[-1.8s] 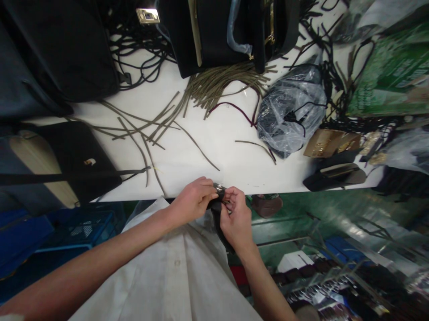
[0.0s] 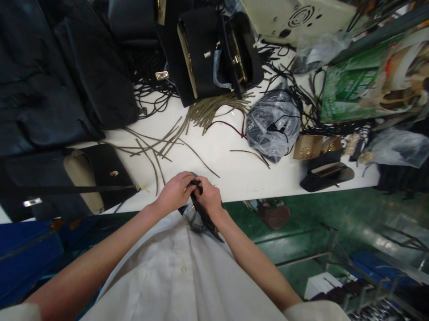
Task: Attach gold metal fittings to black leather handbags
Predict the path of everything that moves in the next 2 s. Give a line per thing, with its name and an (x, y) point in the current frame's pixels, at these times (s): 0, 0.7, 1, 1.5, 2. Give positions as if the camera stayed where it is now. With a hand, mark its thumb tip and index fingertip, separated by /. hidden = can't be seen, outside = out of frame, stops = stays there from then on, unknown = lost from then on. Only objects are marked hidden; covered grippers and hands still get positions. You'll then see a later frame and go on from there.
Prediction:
black leather handbag with gold clasp: (201, 210) (199, 211) (211, 212) (211, 212) (217, 210)
left hand: (193, 186)/(199, 182) (190, 200)/(197, 191) (200, 199)/(203, 191) (201, 194)/(200, 194) (203, 197)/(204, 194)
right hand: (197, 189)/(195, 179) (194, 194)/(193, 180) (201, 194)/(197, 182) (201, 196)/(199, 184) (210, 200)/(201, 187)

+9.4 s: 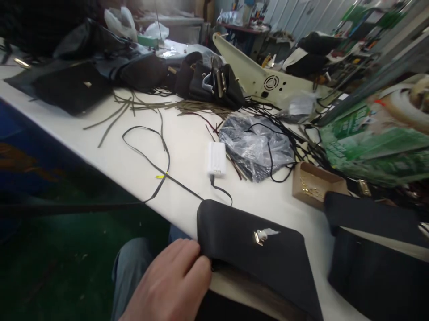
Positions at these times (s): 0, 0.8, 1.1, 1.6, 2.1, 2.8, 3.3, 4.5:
black leather handbag with gold clasp: (251, 272) outside outside outside outside outside outside outside
left hand: (203, 260)/(202, 278) outside outside outside outside outside outside outside

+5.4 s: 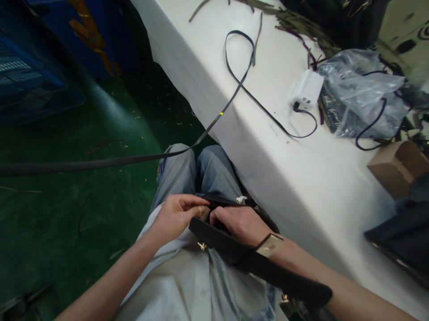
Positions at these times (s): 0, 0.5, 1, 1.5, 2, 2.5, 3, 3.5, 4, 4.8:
black leather handbag with gold clasp: (235, 248) (235, 244) (242, 238) (247, 256) (254, 251) (260, 247) (256, 262) (258, 267) (261, 276) (259, 283)
left hand: (208, 211)/(210, 205) (208, 209)/(211, 205) (217, 213)/(222, 209) (211, 261)/(217, 207) unknown
right hand: (219, 229)/(213, 227) (221, 225)/(217, 228) (224, 219)/(221, 220) (230, 217)/(221, 215) unknown

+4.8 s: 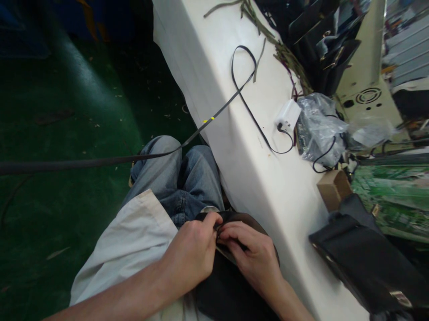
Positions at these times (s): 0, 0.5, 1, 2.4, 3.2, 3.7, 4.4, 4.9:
black leather handbag with gold clasp: (231, 276) (232, 280) (233, 281) (237, 283) (237, 283) (230, 281) (225, 285) (229, 281)
left hand: (213, 233)/(223, 225) (211, 236)/(223, 229) (213, 246)/(223, 228) (219, 240)/(230, 221) (220, 234)/(227, 232) (216, 234)/(222, 237) (206, 239)/(232, 229) (209, 240)/(221, 240)
right hand: (228, 235)/(221, 241) (227, 241)/(220, 246) (230, 245)/(221, 249) (232, 250)/(234, 259) (234, 242)/(228, 241) (226, 243)/(223, 233) (220, 239)/(221, 242) (224, 241)/(221, 242)

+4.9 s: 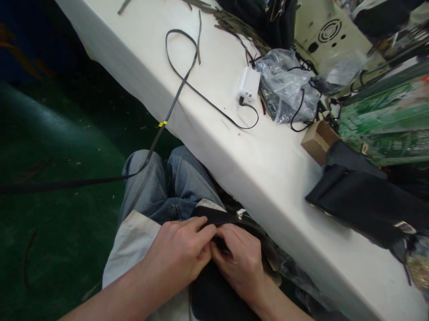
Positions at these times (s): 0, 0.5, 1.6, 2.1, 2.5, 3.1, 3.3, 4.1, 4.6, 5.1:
black leather handbag with gold clasp: (227, 275) (226, 266) (228, 262) (227, 266) (230, 267) (231, 268) (230, 267) (232, 260) (232, 257) (234, 257)
left hand: (201, 240)/(213, 236) (198, 234)/(203, 232) (199, 225)/(201, 230) (201, 224)/(207, 230) (202, 225)/(210, 230) (203, 226)/(211, 232) (203, 225)/(210, 231) (204, 223)/(208, 232) (204, 221)/(210, 227) (207, 222)/(211, 222)
right hand: (215, 236)/(211, 239) (210, 240)/(207, 244) (214, 228)/(211, 233) (216, 235)/(217, 235) (218, 235)/(217, 234) (222, 234)/(218, 235) (224, 231)/(217, 238) (213, 218)/(207, 214) (214, 219)/(209, 216) (213, 219)/(212, 222)

